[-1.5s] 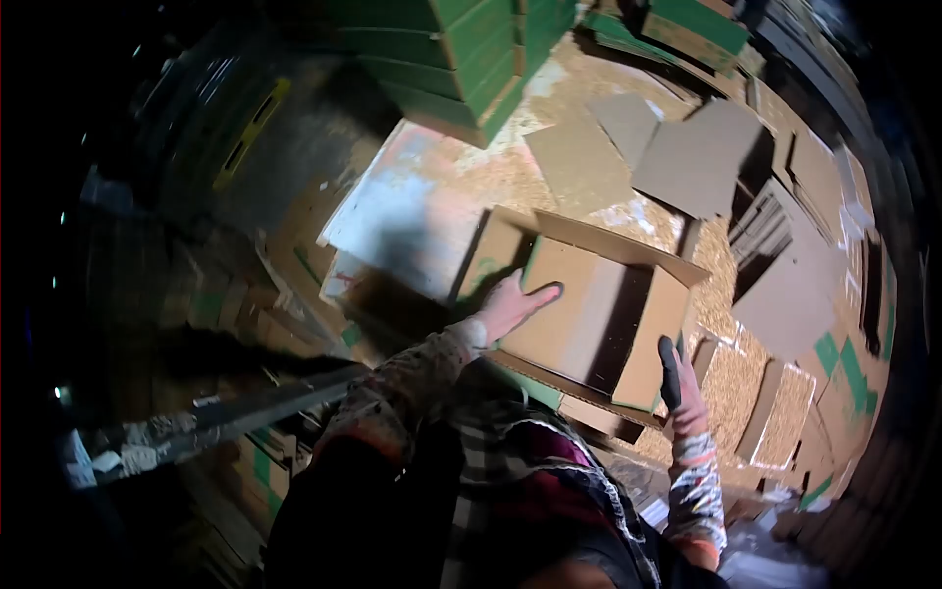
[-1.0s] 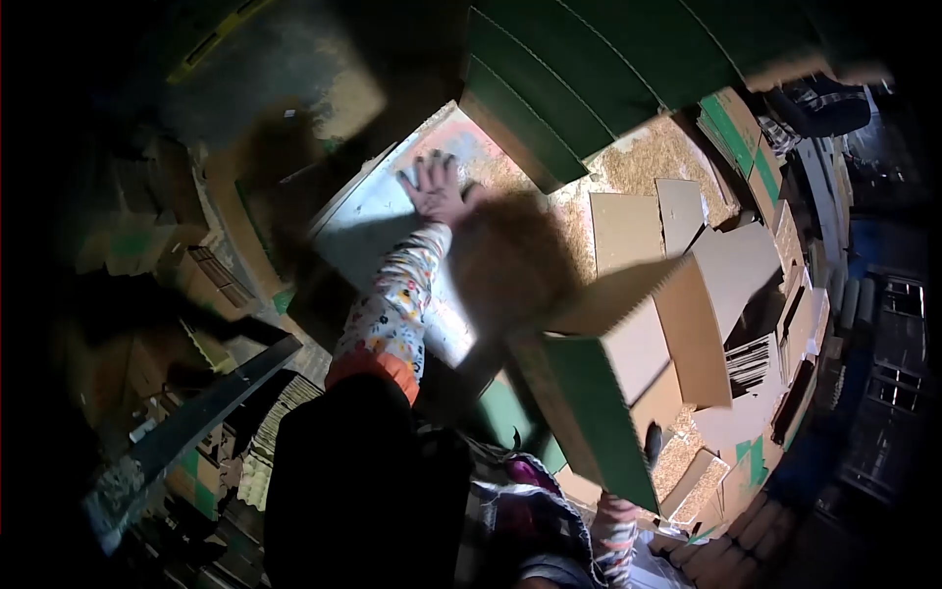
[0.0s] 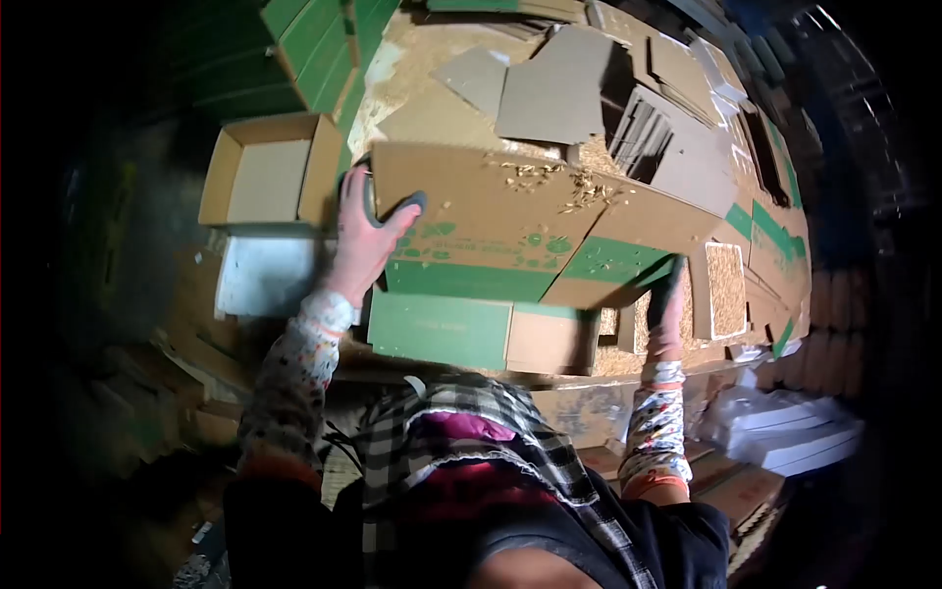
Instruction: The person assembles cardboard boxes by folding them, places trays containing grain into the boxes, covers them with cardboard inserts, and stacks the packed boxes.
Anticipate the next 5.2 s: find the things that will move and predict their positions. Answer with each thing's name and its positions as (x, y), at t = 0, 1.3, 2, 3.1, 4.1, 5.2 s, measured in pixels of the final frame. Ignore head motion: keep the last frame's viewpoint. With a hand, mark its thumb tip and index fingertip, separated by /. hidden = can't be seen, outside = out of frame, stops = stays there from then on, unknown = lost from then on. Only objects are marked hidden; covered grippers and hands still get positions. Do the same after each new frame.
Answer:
green and brown cardboard box: (530, 228) (577, 312) (556, 272) (546, 267) (519, 262) (537, 261)
white tray of grain: (660, 290) (660, 290) (660, 290) (623, 224) (488, 267) hidden
left hand: (417, 201)/(388, 164) (528, 270)/(473, 204) (482, 220)/(461, 173) (479, 151)/(497, 156) (438, 195)/(439, 184) (491, 270)/(498, 245)
right hand: (684, 262)/(668, 247) (628, 320)/(631, 264) (617, 287)/(608, 267) (698, 305)/(708, 271) (673, 205)/(701, 167) (583, 258)/(570, 222)

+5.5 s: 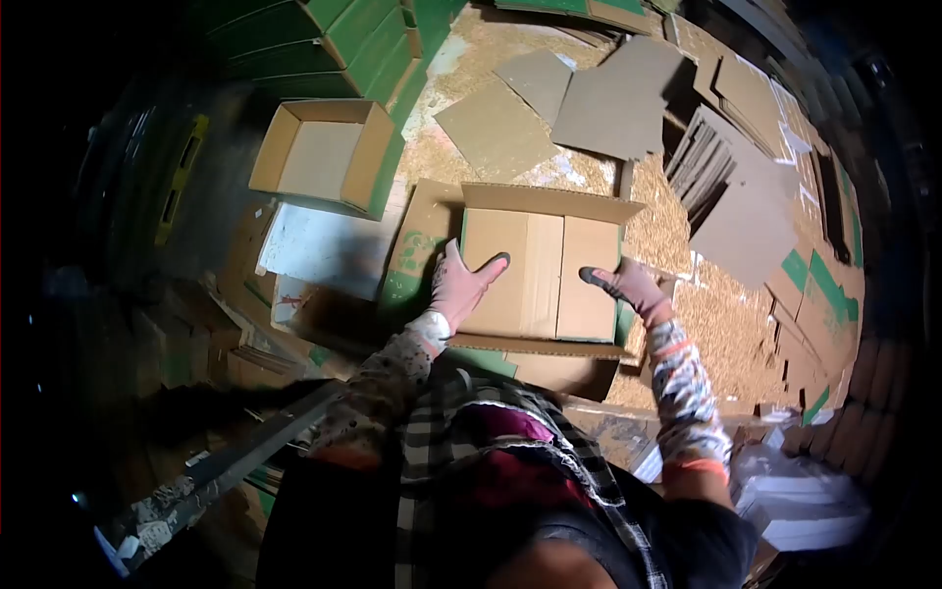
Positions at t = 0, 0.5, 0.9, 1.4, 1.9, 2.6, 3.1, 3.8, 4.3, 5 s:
green and brown cardboard box: (540, 272) (476, 177) (304, 144) stops
green and brown cardboard box: (500, 365) (500, 365) (500, 365) (531, 275) (580, 263) (553, 298) (540, 279) (518, 271) (535, 321) (516, 289)
white tray of grain: (801, 378) (801, 378) (801, 378) (801, 378) (801, 378) (801, 378) (801, 378) (711, 360) (665, 310) (632, 337)
cardboard insert sheet: (542, 275) (419, 170) (267, 136) (287, 138) stops
left hand: (493, 263)/(467, 243) (227, 194)/(238, 178) (273, 219)/(284, 213) (438, 206)/(418, 182) (494, 196)/(481, 200) (533, 302)/(479, 222) (443, 292)/(444, 249) (480, 211)/(483, 181) (491, 176)/(517, 176) (478, 211)/(486, 201)
right hand: (599, 276)/(609, 255) (555, 230)/(550, 214) (339, 145)/(366, 140) (667, 302)/(663, 288) (743, 303)/(745, 284) (613, 372)/(665, 309) (642, 315)/(662, 289) (682, 397)/(695, 382) (737, 311)/(716, 282) (610, 288)/(626, 287)

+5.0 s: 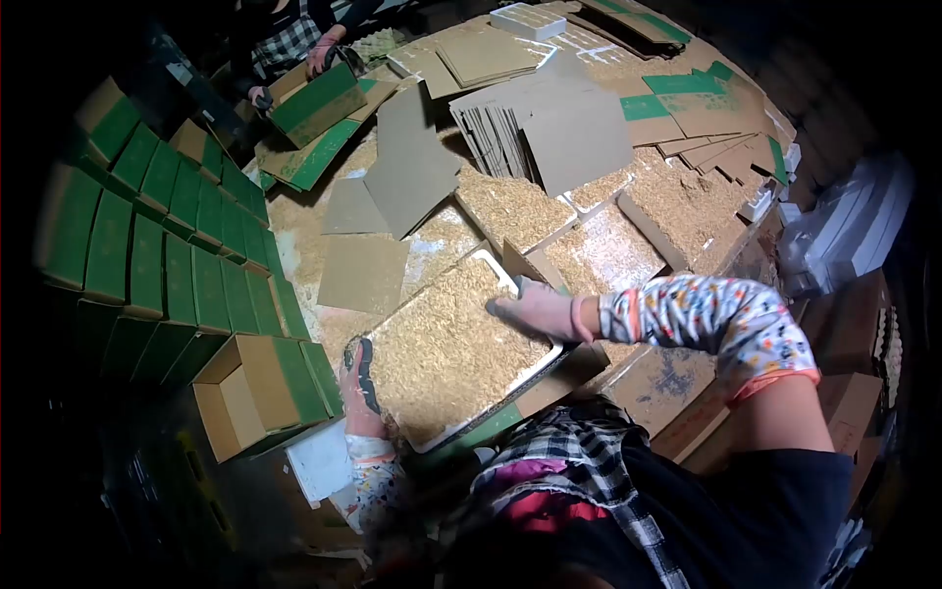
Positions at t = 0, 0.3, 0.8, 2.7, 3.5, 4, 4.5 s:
green and brown cardboard box: (464, 361) (460, 353) (452, 367) (225, 398) stops
green and brown cardboard box: (537, 390) (537, 390) (537, 390) (537, 390) (453, 352) (492, 340) (490, 354)
white tray of grain: (453, 350) (466, 340) (470, 336) hidden hidden hidden hidden
cardboard insert sheet: hidden hidden (521, 37) (206, 410) stops
left hand: (370, 349)/(373, 336) (375, 356)/(360, 345) (378, 350)/(364, 342) (294, 459)/(297, 456) (329, 390)/(309, 367) (486, 398)/(417, 348) (424, 390)/(425, 362)
right hand: (493, 304)/(512, 286) (501, 207)/(493, 164) (540, 57)/(538, 45) (282, 387)/(280, 364) (572, 236)/(585, 192) (520, 279)/(514, 252) (562, 326)/(546, 285)

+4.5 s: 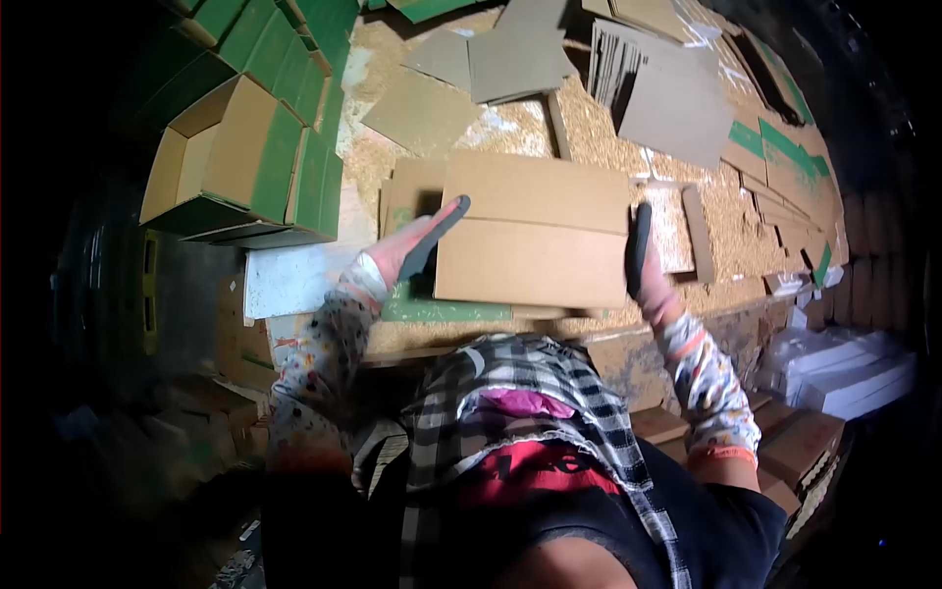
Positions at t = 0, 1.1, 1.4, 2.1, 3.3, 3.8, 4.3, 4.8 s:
green and brown cardboard box: (533, 231) (464, 222) (484, 210) (484, 218) (497, 200) (485, 213) (316, 36) (189, 145)
white tray of grain: (729, 233) (725, 237) (645, 183) (496, 205) hidden hidden hidden hidden
cardboard insert sheet: hidden hidden hidden hidden (488, 190) (483, 217) (321, 4) (196, 124)
left hand: (455, 226)/(465, 204) (428, 160)/(404, 135) (414, 149)/(425, 140) (404, 160)/(402, 145) (468, 233)/(476, 213) (437, 208)/(435, 210) (139, 251)/(143, 239) (258, 246)/(256, 255)
right hand: (622, 240)/(619, 201) (704, 281)/(727, 269) (695, 256)/(703, 224) (620, 140)/(635, 87) (516, 232)/(513, 194) (541, 189)/(541, 169) (375, 121)/(400, 46) (418, 149)/(441, 130)

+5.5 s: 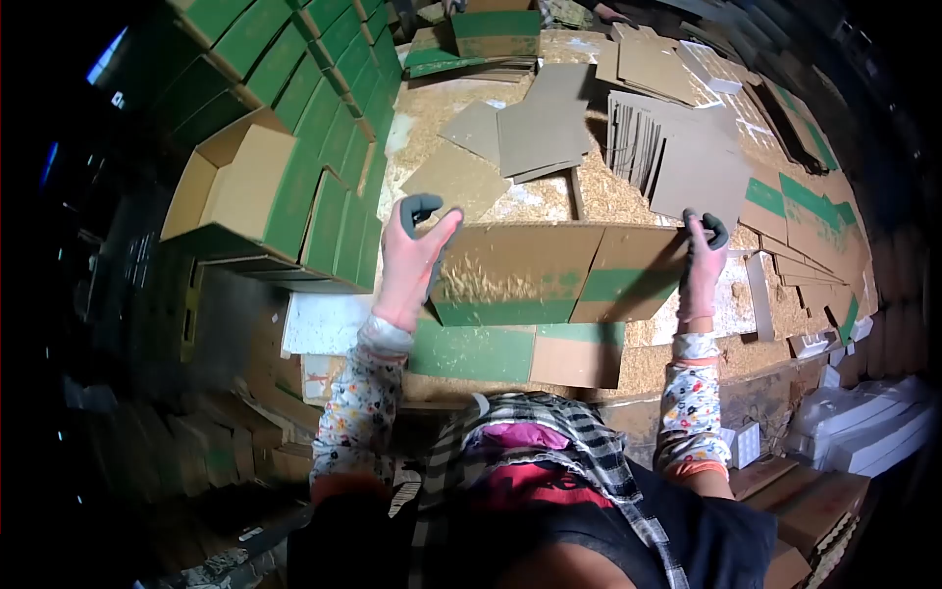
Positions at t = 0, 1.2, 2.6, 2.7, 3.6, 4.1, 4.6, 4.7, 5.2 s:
green and brown cardboard box: (559, 272) (562, 309) (467, 319) (478, 308) (498, 300) (513, 301) (538, 273) (539, 270) (517, 286)
white tray of grain: (783, 294) (783, 294) (703, 290) (675, 265) (541, 272) (542, 277) hidden hidden hidden
cardboard insert sheet: hidden hidden hidden hidden (712, 165) (581, 169) (529, 272) (525, 272) (504, 283)
left hand: (444, 211)/(432, 201) (493, 300)/(487, 286) (453, 245)/(440, 230) (437, 243)/(440, 245) (466, 229)/(457, 223) (474, 218)/(451, 203) (505, 276)/(507, 257) (457, 243)/(463, 223) (451, 254)/(454, 253)
right hand: (697, 219)/(704, 211) (632, 313)/(634, 280) (704, 353)/(729, 335) (694, 345)/(716, 318) (676, 191)/(689, 152) (616, 187)/(619, 175) (562, 269)/(561, 235) (602, 222)/(593, 196) (569, 256)/(574, 236)

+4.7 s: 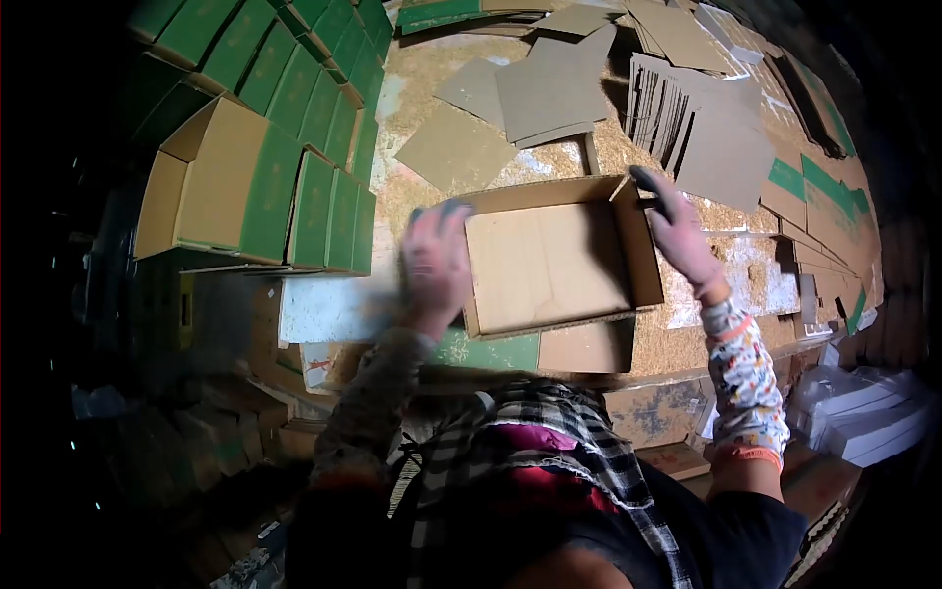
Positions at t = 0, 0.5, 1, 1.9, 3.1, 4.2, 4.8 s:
green and brown cardboard box: (556, 255) (528, 269) (171, 153) (181, 179) stops
green and brown cardboard box: (530, 350) (530, 350) (530, 350) (530, 350) (554, 263) (521, 284) (461, 310)
white tray of grain: (633, 159) (633, 159) (633, 159) (633, 159) (633, 159) (633, 159) (645, 178)
cardboard insert sheet: (545, 265) (518, 271) (170, 118) (175, 174) hidden hidden hidden
left hand: (468, 237)/(474, 213) (459, 242)/(462, 240) (156, 274)/(159, 252) (242, 284)/(236, 282) (556, 388)/(540, 341) (475, 267)/(448, 231) (407, 257)/(410, 234)
right hand: (636, 215)/(626, 182) (597, 251)/(599, 222) (247, 157)/(300, 73) (479, 249)/(491, 214) (617, 243)/(663, 200) (627, 274)/(630, 244) (657, 196)/(654, 204)

